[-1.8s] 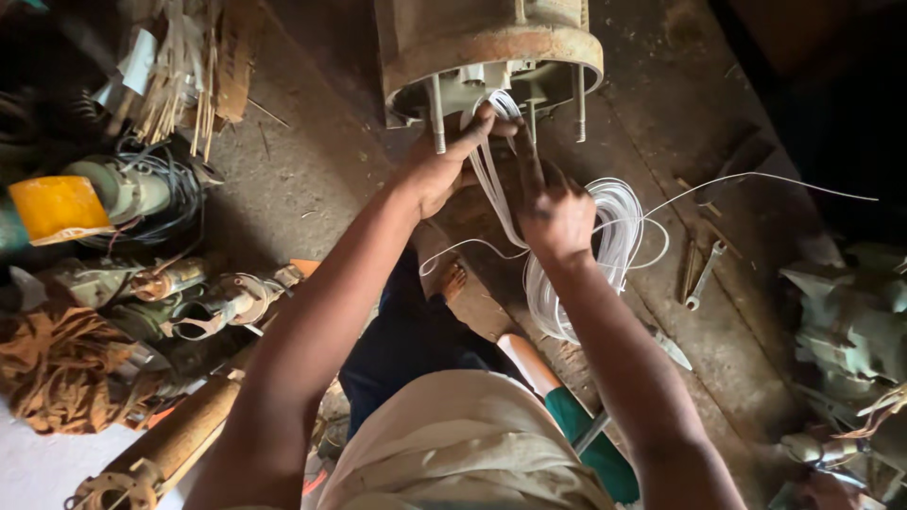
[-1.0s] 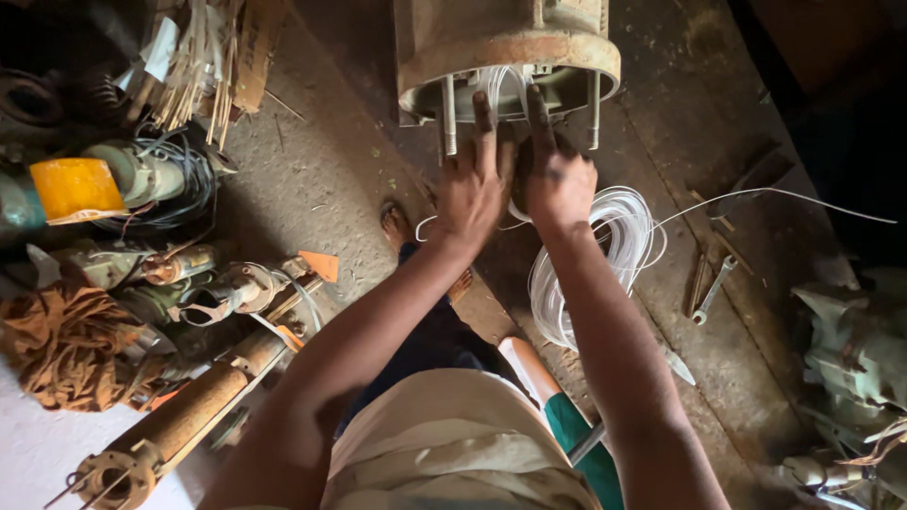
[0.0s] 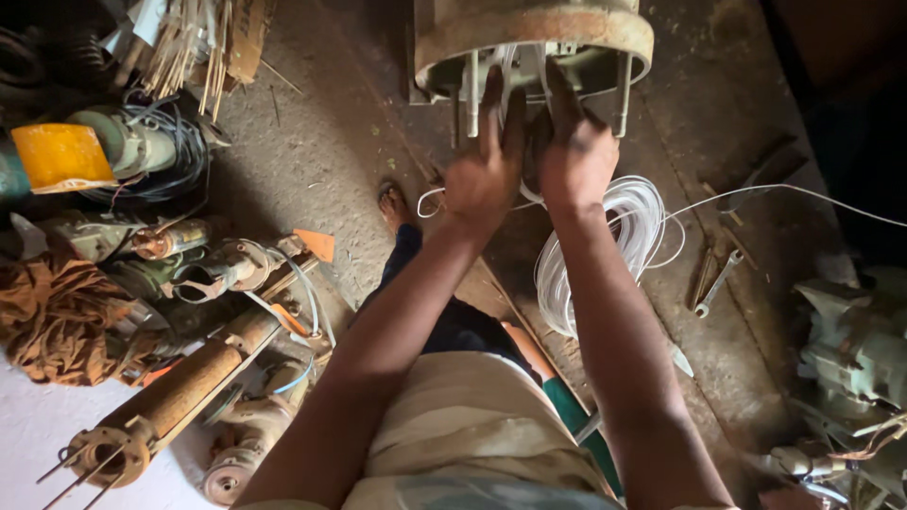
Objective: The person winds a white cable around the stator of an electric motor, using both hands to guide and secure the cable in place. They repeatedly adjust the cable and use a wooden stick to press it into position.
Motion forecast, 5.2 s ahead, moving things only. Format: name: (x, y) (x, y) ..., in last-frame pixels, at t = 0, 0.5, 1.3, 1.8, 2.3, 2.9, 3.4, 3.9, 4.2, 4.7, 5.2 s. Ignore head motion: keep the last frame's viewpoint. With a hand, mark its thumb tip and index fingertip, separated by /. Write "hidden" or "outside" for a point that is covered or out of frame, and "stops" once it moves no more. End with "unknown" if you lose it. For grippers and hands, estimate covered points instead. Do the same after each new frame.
small white wire coil: (526, 92) (537, 104) (545, 111) (559, 120) (569, 123) (555, 112) (566, 98) (572, 83) (570, 88) (575, 108) (582, 125)
left hand: (496, 135)/(511, 86) (508, 170)/(518, 118) (510, 173)/(511, 125) (514, 166)/(515, 152) (533, 175)/(540, 149) (523, 159)/(533, 121) (546, 130)/(541, 109) (529, 147)/(542, 122) (530, 141)/(543, 107) (525, 185)/(534, 153) (534, 190)/(539, 172)
right hand: (545, 111)/(551, 63) (569, 114)/(567, 79) (578, 154)/(587, 116) (595, 160)/(604, 128) (599, 172)/(611, 142) (586, 145)/(596, 112) (579, 148)/(578, 123) (573, 138)/(577, 93) (574, 127)/(574, 93) (581, 190)/(579, 136) (578, 213)/(581, 166)

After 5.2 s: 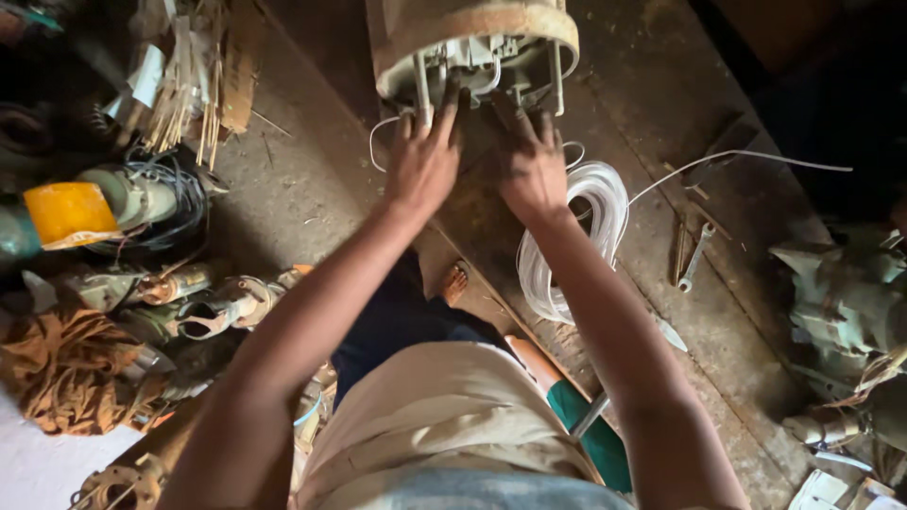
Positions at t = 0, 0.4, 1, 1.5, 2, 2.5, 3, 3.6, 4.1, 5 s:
small white wire coil: (485, 78) (473, 64) (487, 108) stops
thin wooden stick: hidden hidden hidden hidden hidden hidden hidden (504, 166) (491, 150) (470, 124)
thin wooden stick: hidden hidden hidden hidden hidden hidden hidden (450, 193) (427, 172) (445, 171)
left hand: (453, 146)/(454, 127) (465, 112)/(457, 72) (432, 173)/(444, 149) (394, 260)/(394, 240) (460, 298)/(460, 280) (437, 317)/(433, 301) (565, 334)/(559, 306) (464, 207)/(466, 190) (435, 180)/(432, 169) (445, 190)/(441, 151)
right hand: (494, 160)/(484, 113) (492, 110)/(480, 71) (502, 151)/(510, 135) (692, 252)/(710, 244) (729, 228)/(752, 217) (707, 292)/(711, 287) (624, 317)/(622, 311) (522, 204)/(526, 188) (495, 172)/(499, 160) (487, 172)/(495, 161)

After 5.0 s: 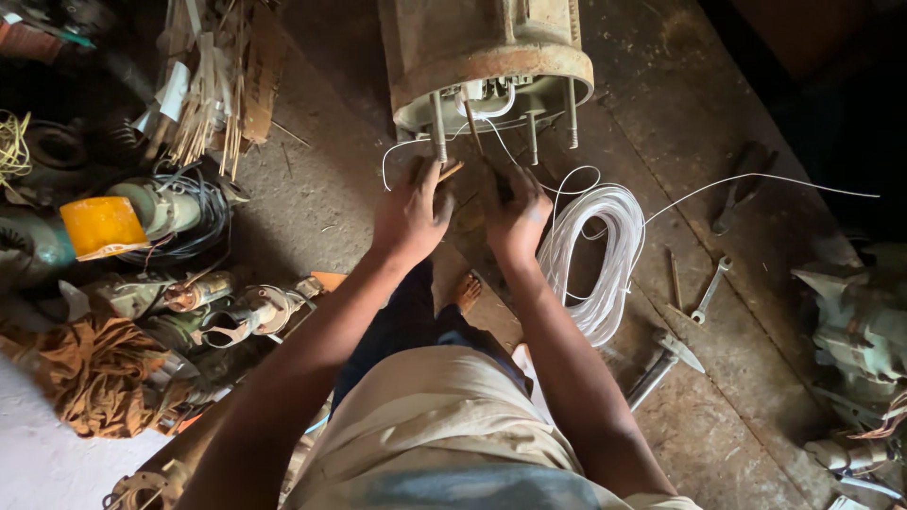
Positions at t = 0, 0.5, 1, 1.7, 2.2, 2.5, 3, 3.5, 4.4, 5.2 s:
thin wooden stick: (472, 127) (475, 128) (469, 97) hidden hidden hidden hidden hidden hidden hidden
thin wooden stick: (448, 173) (453, 178) (450, 181) (486, 150) (515, 125) (513, 111) hidden hidden hidden hidden
left hand: (447, 191)/(444, 154) (451, 200)/(442, 161) (448, 203)/(442, 165) (475, 178)/(482, 170) (469, 145)/(488, 113) (470, 146)/(492, 113) (477, 148)/(480, 118) (480, 138)/(477, 112) (473, 151)/(469, 147) (420, 251)/(423, 234)
right hand: (488, 174)/(496, 162) (489, 176)/(494, 161) (467, 113)/(474, 106) (504, 204)/(505, 188) (526, 155)/(526, 138) (523, 143)/(524, 129) (515, 129)/(528, 108) (513, 87)/(541, 88) (514, 110)/(505, 90) (628, 295)/(630, 286)

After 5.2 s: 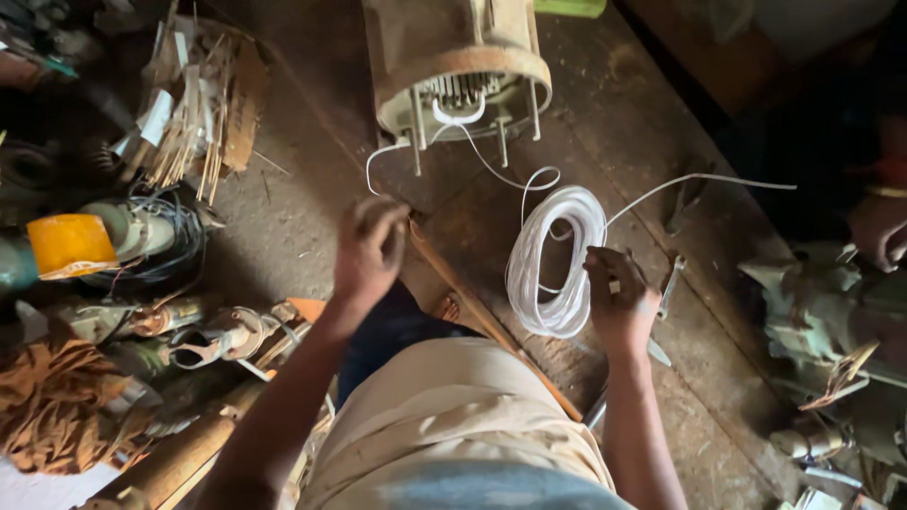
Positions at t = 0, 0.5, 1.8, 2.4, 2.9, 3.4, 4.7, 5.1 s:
beige motor stator housing: (456, 64) (453, 21) (441, 88) (418, 26) outside (405, 13) stops
large bundle of white wire coils: (557, 261) (557, 261) (557, 261) (557, 261) (557, 261) (557, 261) (531, 224) (527, 206)
left hand: (400, 224)/(403, 206) outside (392, 29)/(419, 12) outside outside (427, 203)/(437, 166) (421, 183)/(436, 177) (415, 201)/(428, 190)
right hand: (595, 258)/(596, 251) (473, 92)/(489, 58) outside outside outside (548, 279)/(559, 279) (552, 251)/(564, 254) (546, 249)/(569, 239)

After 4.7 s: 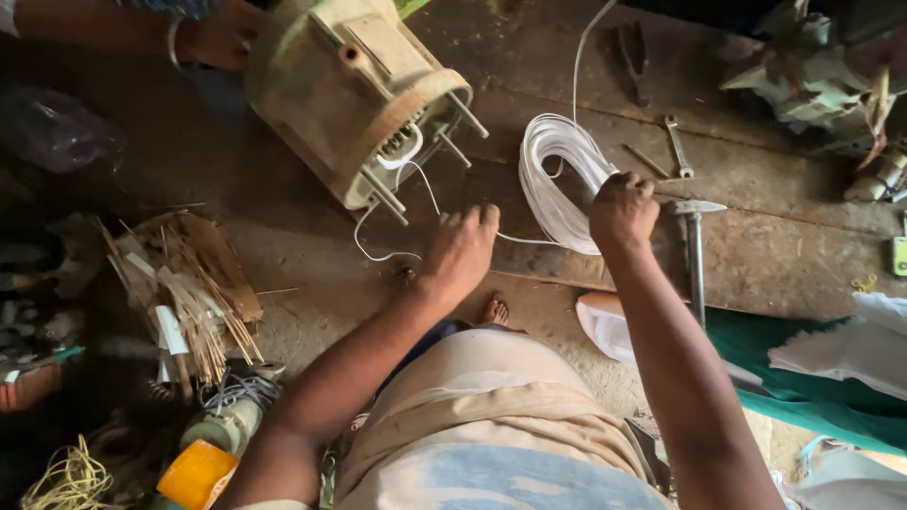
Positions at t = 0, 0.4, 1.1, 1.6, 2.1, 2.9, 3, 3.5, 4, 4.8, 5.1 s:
small white wire coil: hidden hidden hidden hidden (628, 173) (574, 269) (582, 285) (572, 319) (596, 274) (546, 300) (536, 305)
large bundle of white wire coils: (570, 184) (570, 177) (578, 180) (579, 175) (588, 178) (583, 183) stops
left hand: (483, 227)/(488, 213) (488, 244)/(490, 228) (513, 256)/(514, 230) (565, 241)/(595, 204) (571, 240)/(578, 212) (513, 228)/(519, 216) (560, 251)/(561, 239) (582, 307)/(583, 295) (575, 295)/(548, 284) (481, 292)/(501, 286) (476, 280)/(500, 283)
right hand: (608, 192)/(617, 187) (616, 198)/(628, 176) (619, 181)/(626, 163) (616, 181)/(616, 151) (696, 178)/(680, 150) (643, 254)/(621, 245) (632, 273)/(614, 264) (593, 319)/(589, 305) (671, 288)/(649, 291) (624, 297)/(605, 292) (562, 303)/(547, 268)

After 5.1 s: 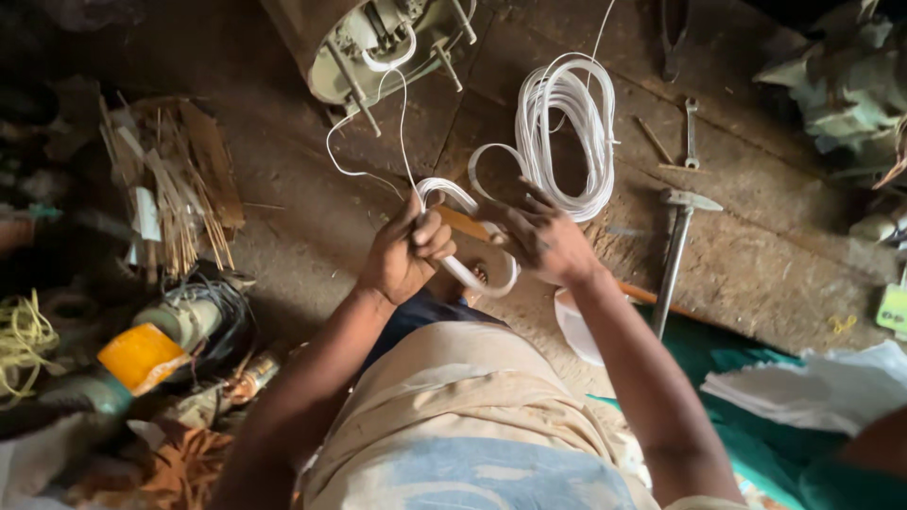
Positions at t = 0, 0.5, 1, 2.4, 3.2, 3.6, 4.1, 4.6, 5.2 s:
small white wire coil: (466, 237) (433, 220) (423, 240) (435, 236) (447, 227) (438, 231) (448, 197) (432, 159) (418, 138)
left hand: (409, 195)/(434, 204) (401, 198)/(425, 186) (372, 211)/(396, 213) (389, 194)/(421, 213) (386, 187)/(417, 205) (386, 190)/(407, 222) (403, 154)/(426, 177) (409, 120)/(422, 121) (404, 100)/(434, 86)
right hand: (496, 243)/(486, 199) (438, 301)/(471, 188) (424, 310)/(471, 219) (435, 294)/(477, 263) (442, 277)/(455, 275) (441, 275)/(450, 273) (444, 145)/(441, 128) (440, 111)/(450, 122) (417, 187)/(440, 105)

